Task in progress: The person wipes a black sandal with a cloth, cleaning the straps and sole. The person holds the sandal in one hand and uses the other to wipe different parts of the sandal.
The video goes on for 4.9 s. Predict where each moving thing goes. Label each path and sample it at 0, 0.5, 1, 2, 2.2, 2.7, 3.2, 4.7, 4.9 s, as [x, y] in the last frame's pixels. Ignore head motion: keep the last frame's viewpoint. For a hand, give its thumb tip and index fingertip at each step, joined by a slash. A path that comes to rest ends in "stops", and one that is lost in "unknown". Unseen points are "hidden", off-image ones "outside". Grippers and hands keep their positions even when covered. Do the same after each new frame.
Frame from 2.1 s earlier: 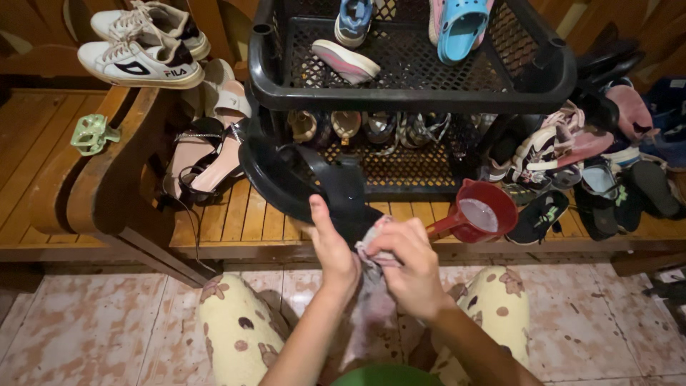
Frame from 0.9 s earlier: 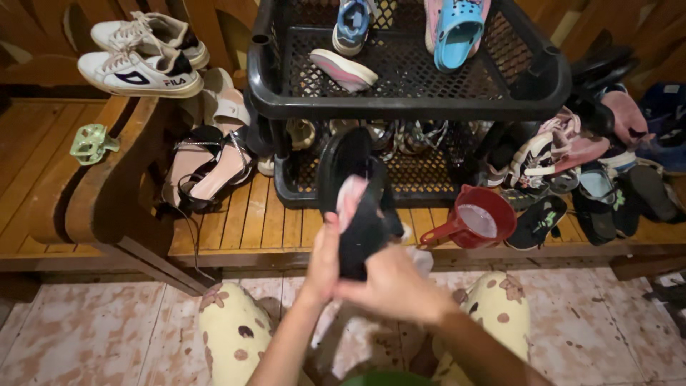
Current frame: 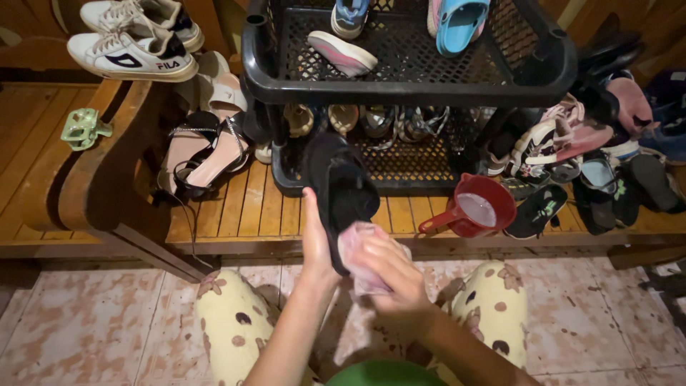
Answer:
black strappy sandal: [338, 198] [333, 194] [346, 218] [369, 251] [383, 255] [371, 248] [369, 242] [365, 223] [339, 215]
pink and white cloth: [364, 257] [357, 245] [412, 250] [392, 300] [407, 233] [387, 235] [414, 184] [418, 205] [421, 200]
left hand: [305, 190]/[351, 183] [301, 189]/[344, 175] [317, 203]/[363, 214] [333, 225]/[371, 230] [353, 233]/[383, 240] [382, 270]/[383, 226] [380, 271]/[371, 229] [314, 209]/[374, 212] [287, 203]/[353, 201]
right hand: [351, 278]/[354, 247] [336, 273]/[342, 221] [429, 200]/[446, 177] [388, 248]/[385, 239] [422, 255]/[408, 252] [387, 238]/[379, 235] [405, 154]/[405, 149] [437, 158]/[421, 155] [451, 174]/[437, 170]

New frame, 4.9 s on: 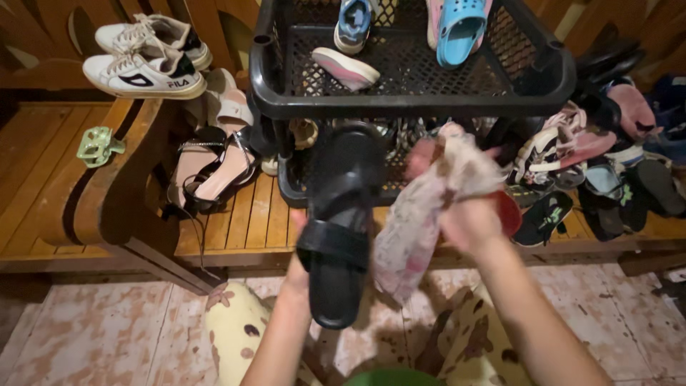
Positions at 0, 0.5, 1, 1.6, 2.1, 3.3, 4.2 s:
black strappy sandal: [342, 225] [281, 215] [343, 225] [342, 169] [344, 167] [337, 169] [318, 172]
pink and white cloth: [423, 209] [377, 217] [411, 235] [386, 240] [386, 262] [394, 275] [414, 254]
left hand: [291, 215]/[356, 211] [264, 219]/[305, 202] [315, 207]/[350, 209] [311, 179]/[342, 169] [316, 178]/[341, 173] [308, 181]/[338, 183] [312, 168]/[319, 149]
right hand: [451, 183]/[438, 179] [415, 237]/[396, 178] [360, 215]/[369, 194] [381, 247]/[373, 239] [393, 258]/[383, 245] [389, 259]/[383, 241] [405, 246]/[408, 235]

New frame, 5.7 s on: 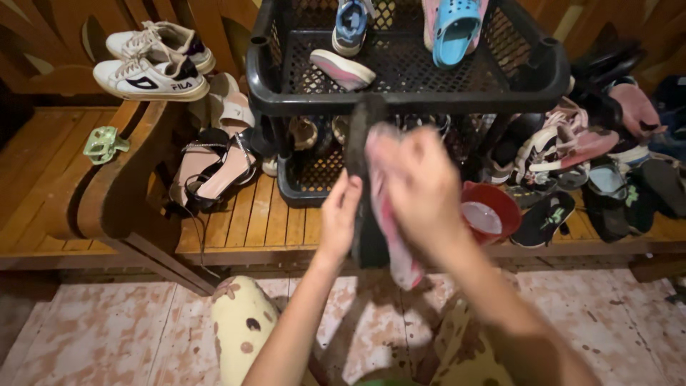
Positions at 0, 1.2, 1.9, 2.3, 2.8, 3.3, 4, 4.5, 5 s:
black strappy sandal: [367, 184] [347, 156] [346, 192] [334, 186] [346, 190] [381, 193] [344, 216] [350, 228] [363, 243]
pink and white cloth: [390, 209] [371, 238] [393, 249] [396, 240] [395, 262] [391, 242] [401, 242] [389, 220] [380, 196]
left hand: [356, 184]/[352, 168] [327, 168]/[330, 150] [331, 196]/[355, 179] [320, 206]/[330, 170] [341, 217]/[336, 173] [350, 218]/[343, 184] [352, 214]/[349, 206] [334, 215]/[343, 200] [331, 215]/[379, 225]
right hand: [389, 165]/[377, 144] [368, 228]/[362, 211] [392, 213]/[384, 194] [395, 232]/[394, 213] [405, 224]/[398, 210] [401, 247]/[392, 231] [405, 189]/[404, 171] [385, 187]/[394, 178] [380, 208]/[383, 188]

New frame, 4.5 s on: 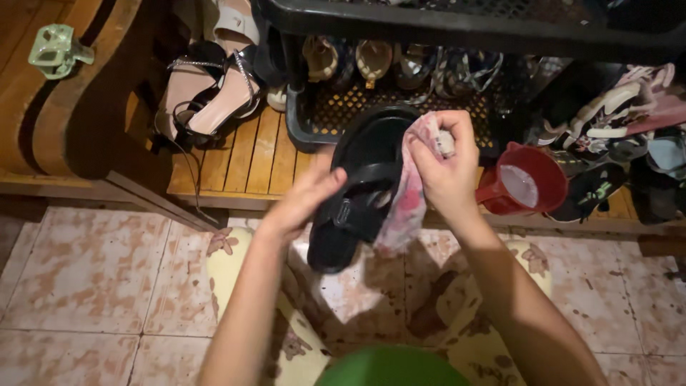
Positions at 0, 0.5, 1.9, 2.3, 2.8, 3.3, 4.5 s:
black strappy sandal: [362, 188] [378, 208] [379, 227] [387, 245] [383, 250] [383, 246] [386, 252]
pink and white cloth: [413, 182] [416, 159] [455, 176] [480, 147] [484, 165] [423, 215] [412, 176]
left hand: [346, 172]/[355, 150] [341, 172]/[398, 187] [356, 198]/[379, 193] [346, 208]/[388, 203] [356, 209]/[375, 195] [354, 204]/[377, 193] [355, 210]/[384, 202]
right hand: [412, 139]/[427, 129] [413, 174]/[423, 149] [481, 186]/[419, 176] [488, 144]/[469, 103] [423, 232]/[420, 225] [413, 206]/[406, 194] [419, 185]/[407, 168]

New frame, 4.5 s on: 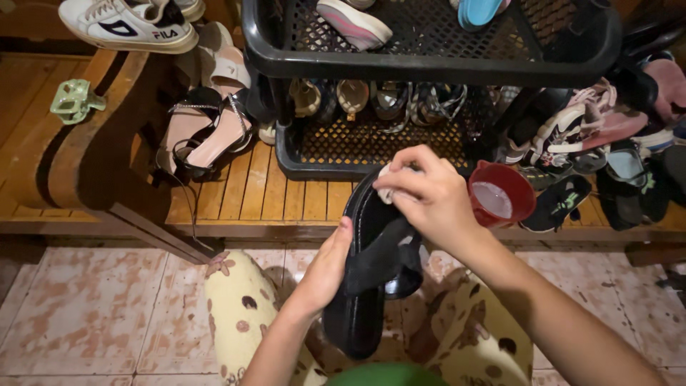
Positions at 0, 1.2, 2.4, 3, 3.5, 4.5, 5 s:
black strappy sandal: [373, 261] [376, 263] [404, 257] [399, 265] [376, 242] [366, 220] [368, 219]
pink and white cloth: [388, 188] [373, 217] [452, 182] [399, 193] [458, 215] [423, 243] [428, 244]
left hand: [343, 221]/[370, 216] [355, 213]/[374, 210] [389, 229]/[388, 200] [385, 238]/[378, 201] [335, 193]/[398, 202] [353, 208]/[386, 208] [356, 205]/[394, 200]
right hand: [395, 196]/[382, 180] [389, 218]/[381, 207] [454, 184]/[461, 179] [418, 194]/[410, 195] [488, 151]/[482, 151] [430, 185]/[426, 180] [438, 192]/[431, 182]

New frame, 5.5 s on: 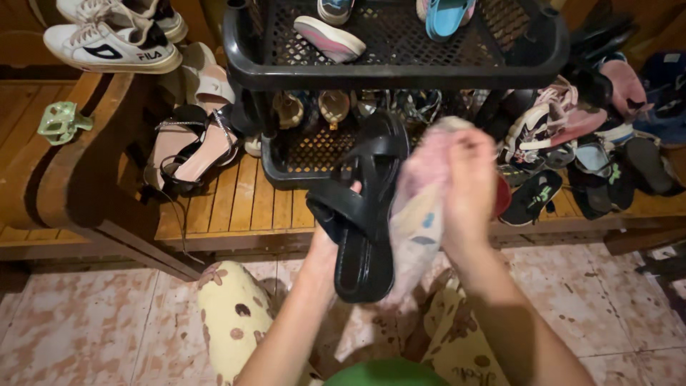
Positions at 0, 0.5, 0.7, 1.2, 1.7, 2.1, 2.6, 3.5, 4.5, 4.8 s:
black strappy sandal: [366, 206] [317, 183] [321, 177] [325, 178] [308, 180] [311, 196] [299, 192] [334, 180] [316, 181] [298, 180]
pink and white cloth: [420, 209] [377, 266] [348, 313] [374, 236] [366, 258] [421, 213] [357, 259] [365, 287] [365, 215] [353, 223]
left hand: [354, 183]/[371, 188] [315, 172]/[339, 164] [308, 162]/[324, 149] [311, 170]/[332, 160] [289, 165]/[312, 154] [298, 178]/[323, 168] [284, 177]/[300, 170] [299, 180]/[329, 166] [280, 180]/[316, 163] [283, 181]/[275, 175]
right hand: [437, 144]/[441, 130] [379, 274]/[373, 255] [377, 294]/[363, 285] [376, 212]/[377, 199] [379, 236]/[375, 223] [452, 158]/[452, 130] [373, 278]/[363, 260] [395, 205]/[382, 186] [362, 249]/[348, 233] [367, 259]/[350, 233]

